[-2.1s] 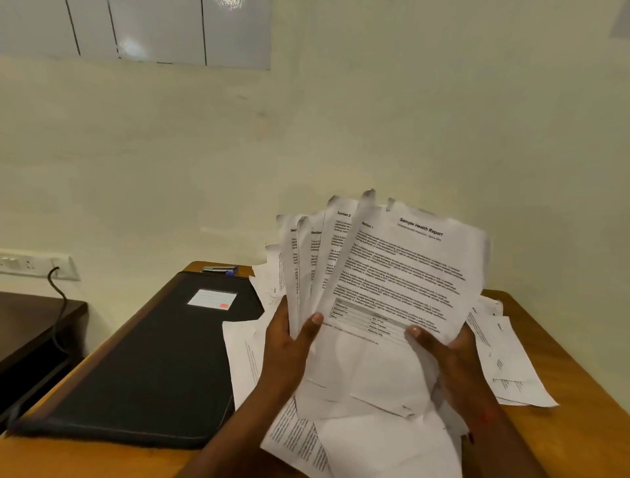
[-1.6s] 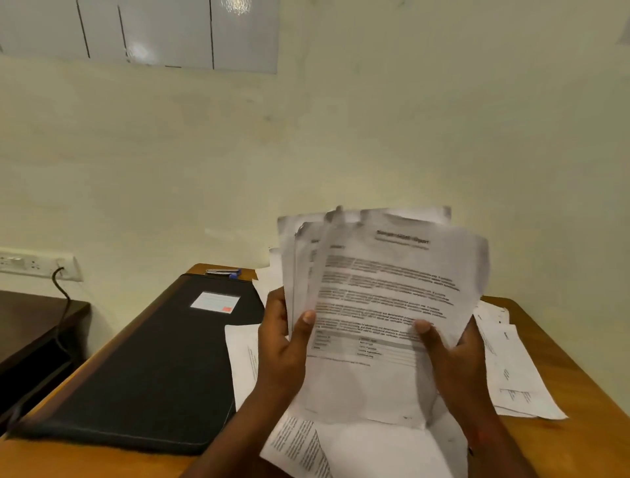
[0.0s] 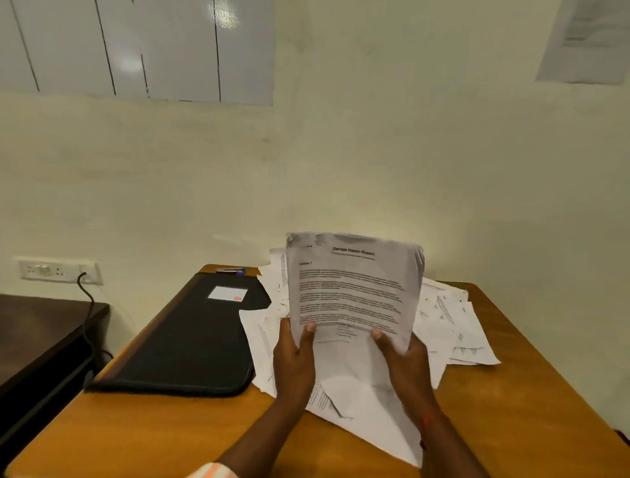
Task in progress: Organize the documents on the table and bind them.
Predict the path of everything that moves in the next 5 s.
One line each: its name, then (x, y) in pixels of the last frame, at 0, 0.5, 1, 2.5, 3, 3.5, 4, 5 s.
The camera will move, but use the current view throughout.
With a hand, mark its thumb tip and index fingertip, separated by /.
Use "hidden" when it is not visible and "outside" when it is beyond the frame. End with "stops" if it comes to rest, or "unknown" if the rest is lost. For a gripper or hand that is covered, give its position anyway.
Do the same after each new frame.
left hand: (312, 323)/(305, 316) (315, 344)/(308, 334) (303, 340)/(298, 331) (301, 244)/(299, 248) (304, 271)/(303, 271) (304, 332)/(303, 322) (303, 334)/(301, 327) (307, 373)/(297, 343)
right hand: (377, 332)/(387, 315) (373, 351)/(379, 339) (412, 248)/(405, 255) (417, 253)/(408, 262) (419, 253)/(409, 265) (405, 292)/(398, 293) (390, 375)/(386, 352) (393, 379)/(388, 359)

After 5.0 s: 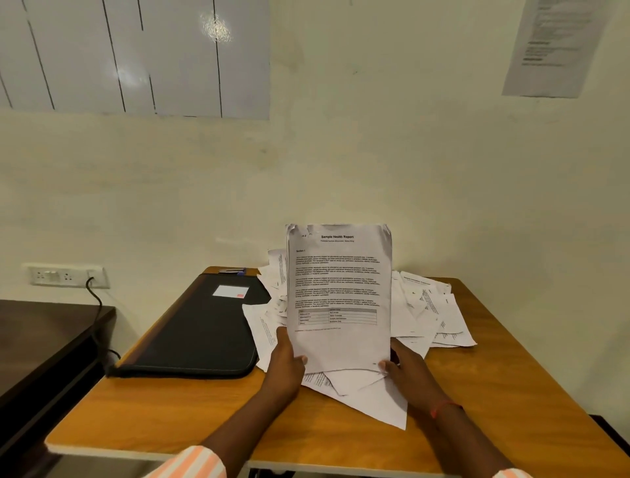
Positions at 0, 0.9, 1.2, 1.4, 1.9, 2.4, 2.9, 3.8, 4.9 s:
health report paper stack: (339, 299) (337, 325) (331, 317) (339, 306) (341, 320) (342, 321) (322, 334) (264, 343) (264, 340)
small blue stapler: (232, 271) (232, 271) (232, 271) (232, 271) (232, 271) (232, 271) (232, 271) (232, 271) (245, 252)
left hand: (305, 356)/(295, 330) (305, 370)/(302, 351) (290, 297)/(288, 294) (294, 291)/(285, 286) (301, 313)/(292, 304) (306, 323)/(300, 313) (277, 270)/(285, 282) (238, 290)/(241, 298) (232, 300)/(238, 311)
right hand: (381, 359)/(376, 342) (368, 335)/(367, 322) (366, 331)/(367, 312) (374, 326)/(375, 309) (364, 334)/(370, 323) (363, 340)/(369, 326) (348, 345)/(345, 331) (309, 297)/(315, 293) (242, 258)/(244, 244)

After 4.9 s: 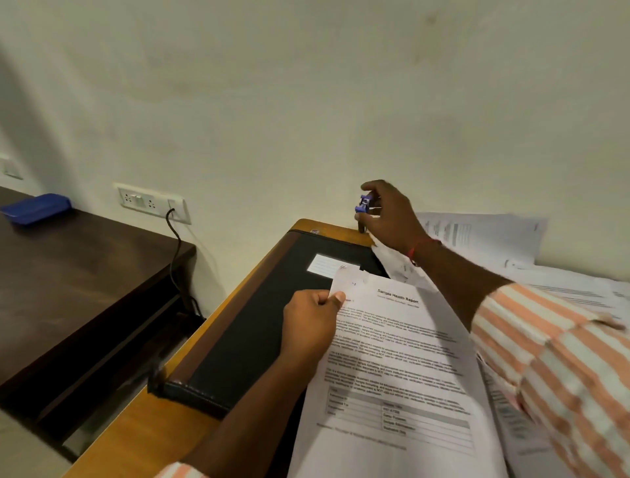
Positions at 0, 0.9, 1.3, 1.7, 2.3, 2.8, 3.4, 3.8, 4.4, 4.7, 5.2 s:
health report paper stack: (394, 379) (403, 395) (403, 394) (401, 394) (399, 400) (397, 402) (399, 400) (397, 390) (330, 341) (320, 329) (313, 329)
small blue stapler: (365, 208) (403, 280) (406, 255) (395, 273) (390, 287) (387, 287) (390, 284) (441, 292) (422, 296) (407, 296) (393, 302)
left hand: (343, 291)/(351, 311) (348, 288)/(356, 302) (354, 288)/(362, 300) (356, 286)/(362, 303) (362, 291)/(359, 298) (362, 291)/(357, 302) (361, 291)/(359, 309) (345, 286)/(352, 291) (277, 247)/(276, 263) (280, 269)/(262, 261) (257, 282)/(266, 275)
right hand: (358, 216)/(363, 194) (370, 291)/(390, 261) (402, 251)/(388, 243) (381, 285)/(379, 252) (378, 291)/(367, 260) (377, 290)/(369, 268) (381, 291)/(375, 267) (429, 307)/(439, 292) (396, 314)/(409, 322) (383, 311)/(379, 312) (371, 318)/(376, 317)

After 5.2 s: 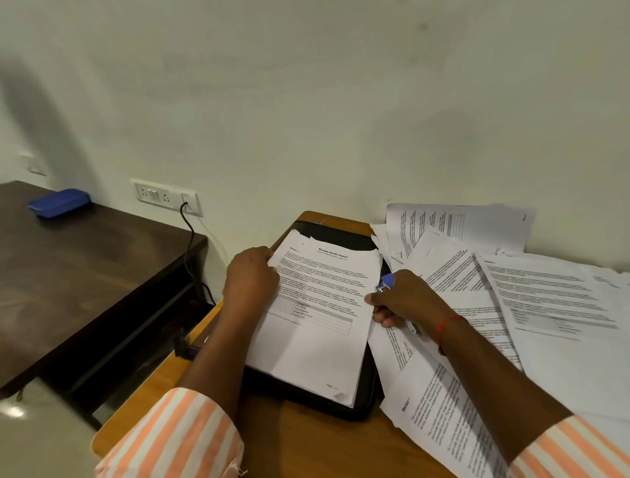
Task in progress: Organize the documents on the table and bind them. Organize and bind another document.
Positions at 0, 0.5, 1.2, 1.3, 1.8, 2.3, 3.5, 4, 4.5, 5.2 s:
health report paper stack: (315, 307) (316, 304) (312, 312) (310, 310) (308, 311) (300, 298) stops
small blue stapler: (386, 284) (391, 286) (344, 227) (339, 221) (338, 220) (348, 222) stops
printed sheet with section text: (561, 320) (561, 320) (561, 320) (561, 320) (561, 320) (561, 320) (482, 353) (485, 365) (489, 369) (514, 381)
left hand: (265, 267)/(273, 262) (263, 269)/(268, 260) (336, 282)/(326, 268) (335, 284)/(326, 268) (330, 285)/(324, 269) (449, 331)/(437, 310) (518, 368)/(484, 331) (511, 360)/(471, 338) (549, 379)/(516, 359) (545, 381)/(518, 361)
right hand: (367, 298)/(371, 298) (387, 299)/(383, 292) (345, 237)/(349, 227) (342, 230)/(342, 217) (348, 224)/(345, 212) (495, 300)/(485, 286) (612, 370)/(601, 367) (584, 357)/(603, 343) outside outside

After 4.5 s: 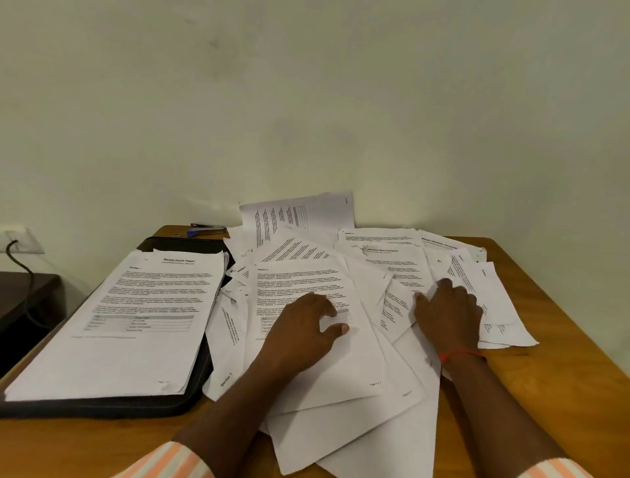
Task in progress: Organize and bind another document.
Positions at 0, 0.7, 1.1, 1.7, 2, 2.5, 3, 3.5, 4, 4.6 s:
internship documentation title sheet: (408, 286) (441, 264) (483, 239) (359, 339) (349, 344) (336, 362) (339, 375) (340, 374) (342, 379) (332, 356)
printed sheet with text and table: hidden hidden (410, 272) (410, 272) (410, 272) (410, 272) (411, 279) (405, 276) (544, 250) (469, 257)
left hand: (347, 324)/(335, 316) (346, 327)/(334, 317) (328, 299)/(331, 305) (293, 280)/(274, 279) (299, 281)/(273, 269) (295, 280)/(268, 267) (303, 290)/(286, 273) (305, 290)/(289, 274) (307, 288)/(291, 270) (287, 273)/(280, 259)
right hand: (419, 294)/(438, 292) (497, 273)/(489, 272) (479, 268)/(472, 268) (398, 307)/(400, 313) (391, 322)/(383, 316) (388, 302)/(378, 322) (414, 298)/(451, 297) (418, 294)/(414, 290) (555, 286)/(572, 280) (497, 277)/(518, 264)

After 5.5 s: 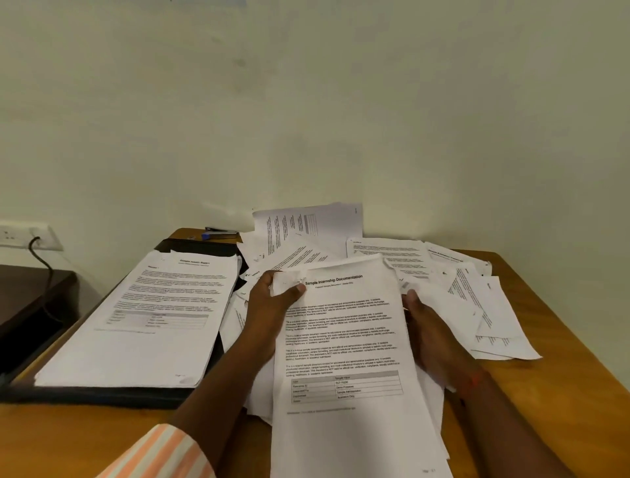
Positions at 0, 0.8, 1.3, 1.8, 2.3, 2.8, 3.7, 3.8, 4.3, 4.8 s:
internship documentation title sheet: (346, 370) (337, 378) (336, 391) (335, 389) (337, 385) (338, 384) (329, 364) (327, 359) (337, 393) (335, 392)
printed sheet with text and table: (394, 286) (360, 272) (335, 283) (334, 282) (336, 280) (335, 279) hidden hidden hidden hidden
printed sheet with curled edge: (448, 307) (448, 307) (432, 311) (459, 266) (451, 259) (476, 256) (416, 292) (412, 297) hidden hidden
printed sheet with sideways text: (494, 315) (494, 315) (494, 315) (494, 315) (494, 315) (494, 315) (494, 315) (494, 315) (462, 300) (455, 300)
left hand: (303, 284)/(291, 269) (302, 283)/(297, 274) (311, 297)/(310, 288) (310, 298)/(307, 287) (309, 294)/(304, 281) (310, 294)/(304, 280) (292, 275)/(297, 268) (284, 273)/(290, 266) (317, 299)/(316, 293) (316, 298)/(314, 290)
right hand: (404, 295)/(376, 300) (383, 318)/(384, 320) (430, 311)/(460, 299) (508, 297)/(518, 299) (499, 294)/(509, 295) (519, 295)/(533, 298) (399, 313)/(407, 295) (387, 315)/(399, 309) (452, 305)/(478, 315) (436, 309)/(465, 311)

